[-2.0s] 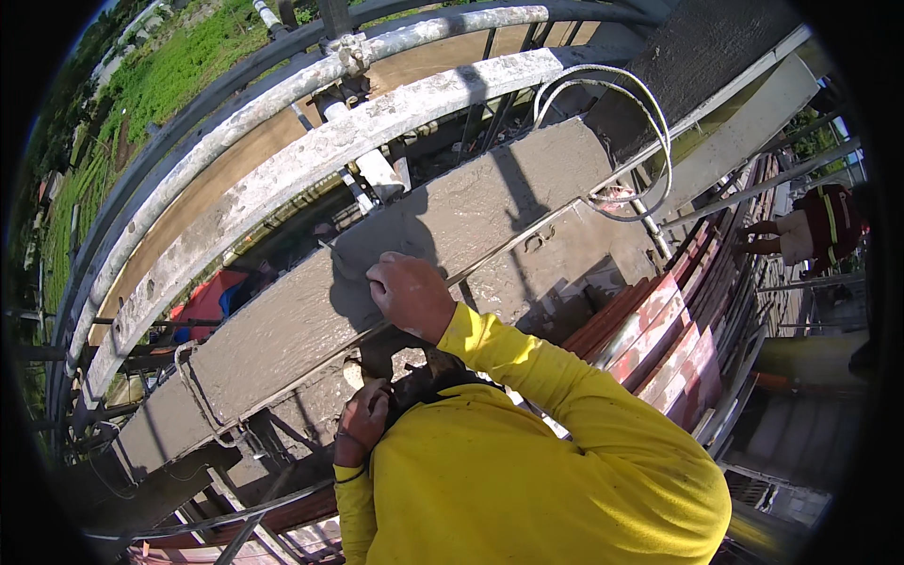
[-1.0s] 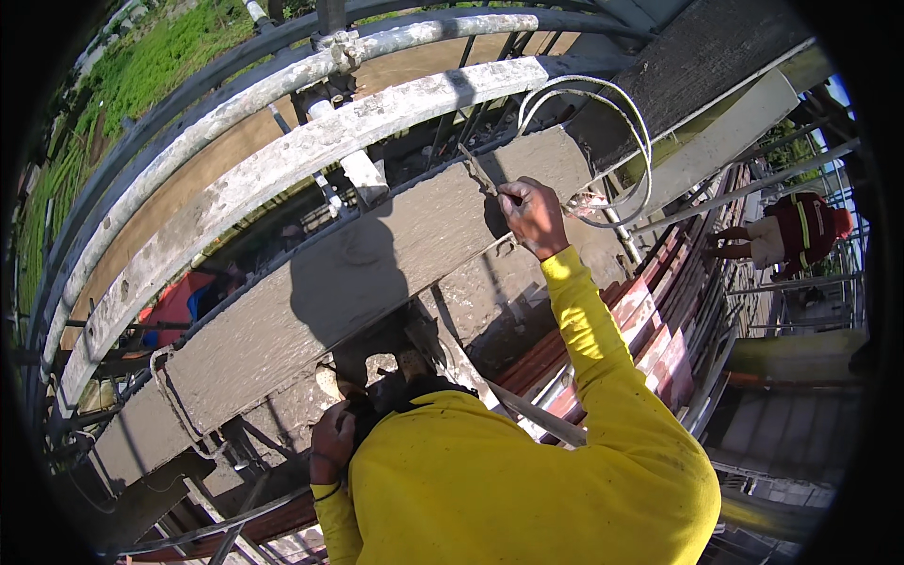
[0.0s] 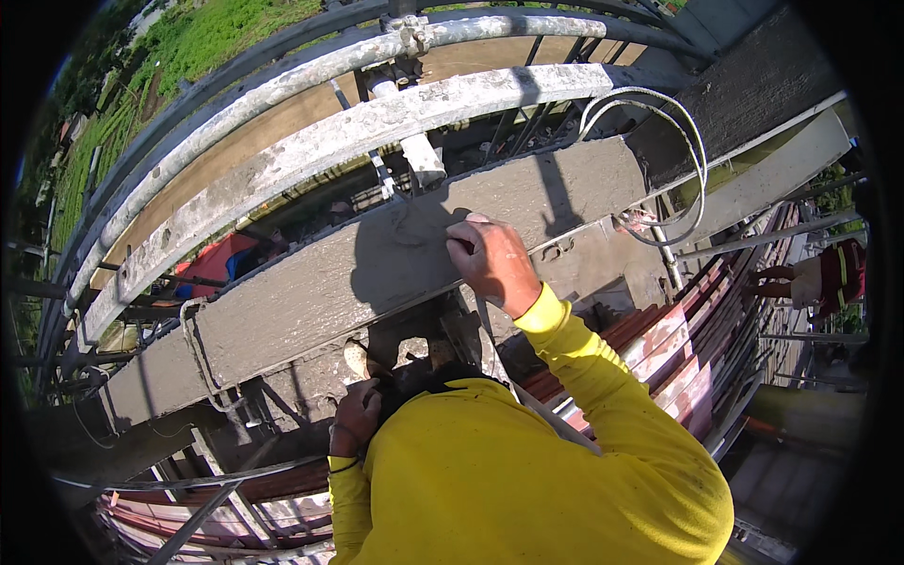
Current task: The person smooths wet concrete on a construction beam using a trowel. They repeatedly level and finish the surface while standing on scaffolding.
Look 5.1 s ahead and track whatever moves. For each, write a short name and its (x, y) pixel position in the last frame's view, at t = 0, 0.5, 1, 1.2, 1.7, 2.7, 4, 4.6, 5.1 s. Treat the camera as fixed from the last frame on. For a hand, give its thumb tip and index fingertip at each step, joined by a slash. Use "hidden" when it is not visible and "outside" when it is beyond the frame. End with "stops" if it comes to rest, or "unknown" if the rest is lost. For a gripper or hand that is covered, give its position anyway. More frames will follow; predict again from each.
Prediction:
thin cement-coated screed strip: (455, 243) (425, 241) (566, 198) (615, 185) (628, 161) (567, 168) (548, 250) (571, 159) (590, 183)
left hand: (377, 397)/(375, 381) (379, 399)/(377, 384) (378, 396)/(376, 381) (375, 397)/(374, 382) (376, 395)/(374, 381) (379, 386)/(378, 370) (440, 244)/(442, 247) (511, 129)/(506, 130) (507, 144)/(508, 149)
right hand: (456, 241)/(455, 233) (437, 251)/(438, 244) (572, 209)/(574, 203) (619, 193)/(619, 189) (634, 165)/(636, 167) (573, 181)/(572, 176) (564, 254)/(548, 251) (642, 238)/(648, 234) (601, 193)/(621, 185)

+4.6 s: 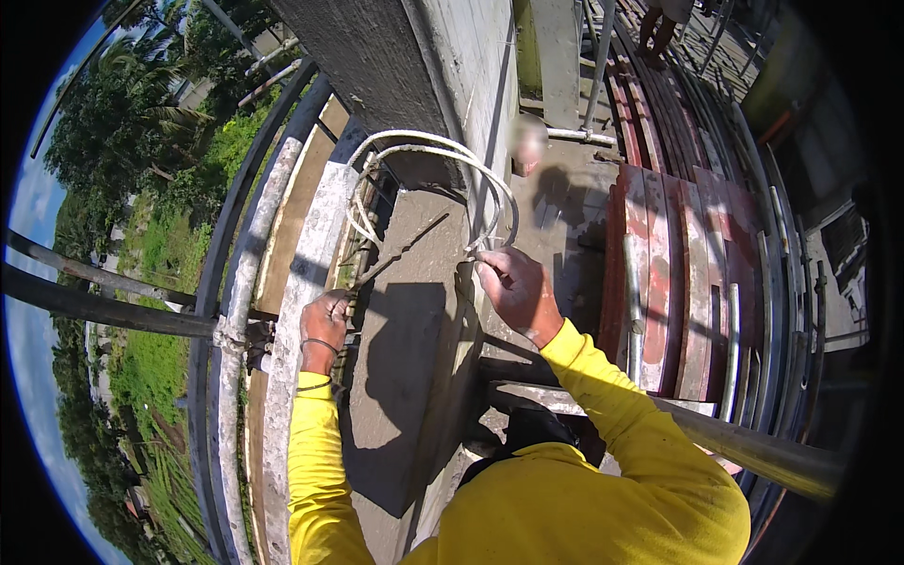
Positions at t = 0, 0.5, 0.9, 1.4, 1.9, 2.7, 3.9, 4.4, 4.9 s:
thin cement-coated screed strip: (398, 253) (419, 266) (441, 280) (545, 428) (617, 425) hidden hidden hidden hidden
pointed trowel with orange handle: hidden hidden hidden (650, 504) (638, 488) (685, 469) (557, 494) (414, 328) (410, 263)
left hand: (342, 300)/(342, 301) (352, 311)/(357, 311) (366, 363)/(370, 373) (467, 437)/(461, 442) (589, 431)/(593, 433) (627, 454)/(634, 436) (478, 494)/(470, 473) (383, 319)/(363, 298) (394, 259)/(383, 241)
right hand: (484, 271)/(486, 257) (434, 261)/(436, 236) (451, 315)/(451, 304) (538, 448)/(528, 445) (598, 473)/(606, 480) (641, 460)/(636, 453) (703, 412)/(740, 395) (717, 421)/(755, 409) (722, 434)/(755, 410)

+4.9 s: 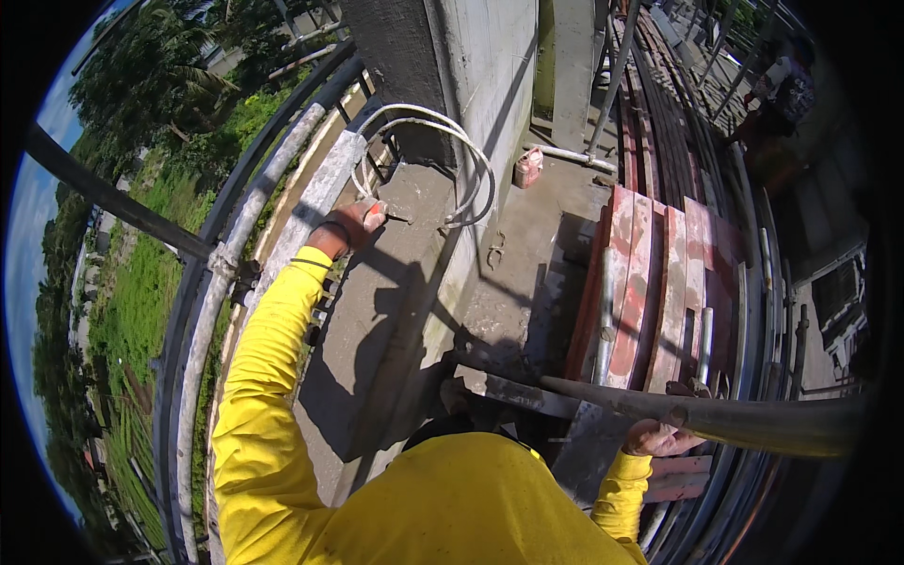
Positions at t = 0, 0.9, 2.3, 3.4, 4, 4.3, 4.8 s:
thin cement-coated screed strip: hidden hidden (602, 439) (596, 430) (585, 425) (590, 428) (593, 430)
pointed trowel with orange handle: (395, 206) (383, 210) (398, 208) (372, 234) (392, 186) (373, 193) (378, 194)
left hand: (384, 219)/(377, 205) (368, 212)/(363, 220) (374, 229)/(364, 214) (351, 251)/(340, 236) (378, 194)/(367, 195) (351, 200)/(333, 209) (362, 200)/(345, 202)

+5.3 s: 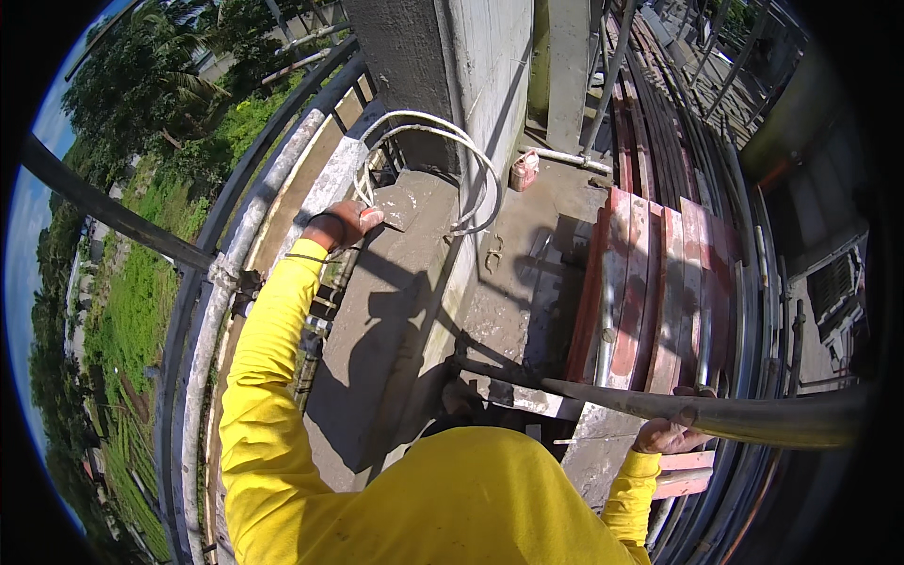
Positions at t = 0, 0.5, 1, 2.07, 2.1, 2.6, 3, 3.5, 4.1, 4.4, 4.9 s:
thin cement-coated screed strip: (602, 438) (605, 441) (599, 444) (606, 450) (607, 450) (603, 447) (605, 444) (602, 440) (589, 422) stops
pointed trowel with orange handle: (391, 212) (383, 205) (389, 218) (400, 215) (400, 217) (395, 211) (386, 209) (383, 182) (363, 248) (343, 289) (376, 227)
left hand: (381, 216)/(364, 217) (369, 206)/(343, 230) (376, 217)/(355, 241) (392, 211)/(384, 237) (393, 213)/(383, 240) (386, 209)/(368, 243) (372, 226)/(350, 240) (356, 216)/(352, 203) (327, 262)/(309, 257) (306, 310)/(305, 289) (341, 236)/(329, 233)
right hand: (684, 418)/(712, 393) (683, 416)/(719, 401) (689, 414)/(726, 401) (681, 413)/(710, 399) (682, 413)/(711, 399) (683, 412)/(715, 397) (679, 413)/(706, 396) (685, 417)/(717, 397) (673, 423)/(721, 396) (693, 422)/(720, 396) (692, 422)/(730, 405)

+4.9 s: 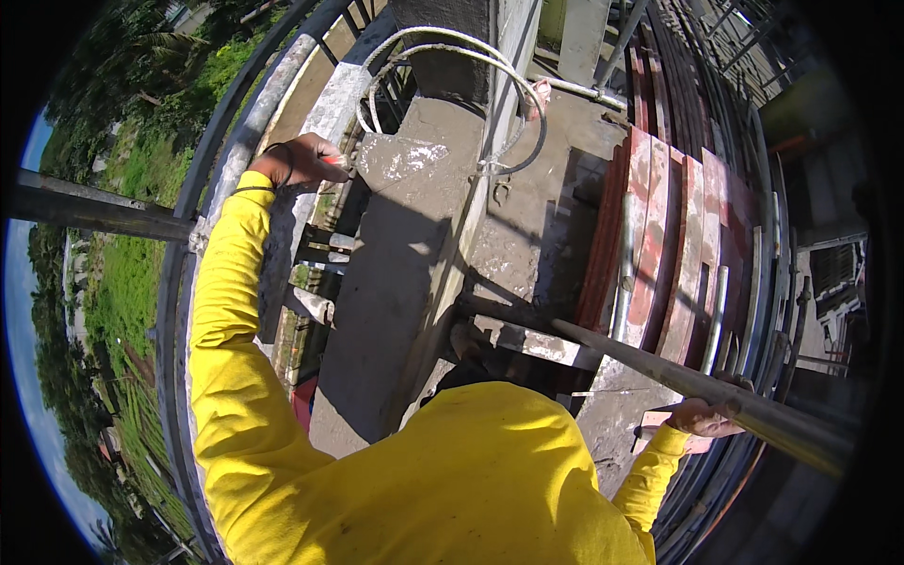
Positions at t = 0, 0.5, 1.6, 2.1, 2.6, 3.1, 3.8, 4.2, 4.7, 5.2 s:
pointed trowel with orange handle: (387, 164) (354, 303) (442, 200) (449, 149) (435, 125) (406, 128) (402, 127) (399, 125) (396, 107) (394, 99)
left hand: (345, 177)/(330, 174) (360, 328)/(356, 336) (475, 190)/(471, 197) (447, 177)/(442, 181) (408, 137)/(390, 127) (376, 131)/(349, 127) (375, 134)/(353, 131) (369, 150)/(350, 140) (379, 146)/(374, 122) (360, 133)/(367, 114)
right hand: (724, 408)/(755, 393) (702, 409)/(746, 382) (707, 411)/(743, 382) (704, 407)/(720, 378) (716, 412)/(730, 387) (714, 414)/(736, 387) (717, 410)/(741, 384) (716, 412)/(733, 380) (716, 410)/(738, 380) (702, 410)/(746, 386)

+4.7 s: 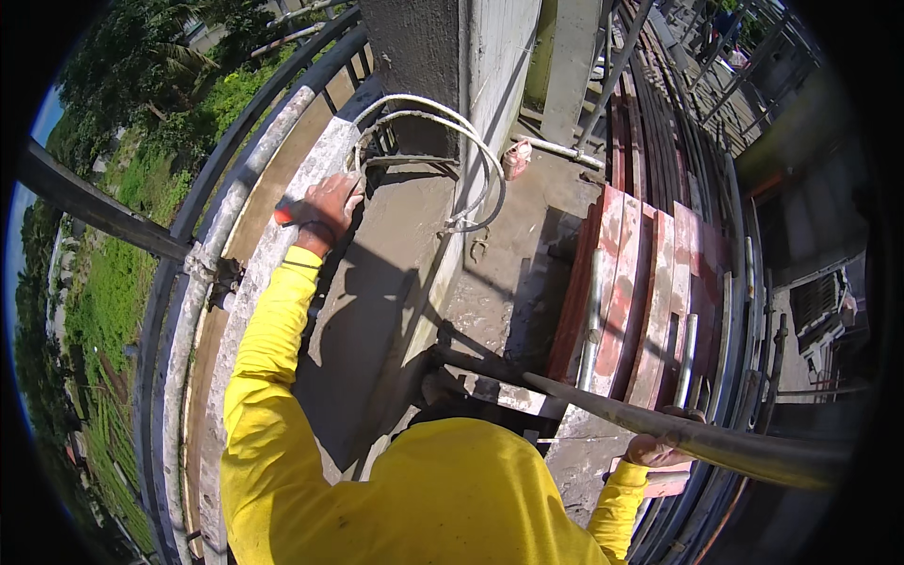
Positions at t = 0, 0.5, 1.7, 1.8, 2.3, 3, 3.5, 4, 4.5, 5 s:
pointed trowel with orange handle: (376, 165) (374, 158) (366, 164) (370, 178) (369, 204) (384, 210) (386, 197) (374, 245) (370, 221) (380, 198)
left hand: (358, 200)/(355, 178) (342, 187)/(350, 169) (334, 203)/(334, 185) (346, 210)/(337, 197) (358, 216)/(345, 211) (367, 217)/(357, 233) (367, 203)/(344, 214) (346, 242)/(330, 244) (354, 221)/(337, 244) (372, 196)/(358, 222)

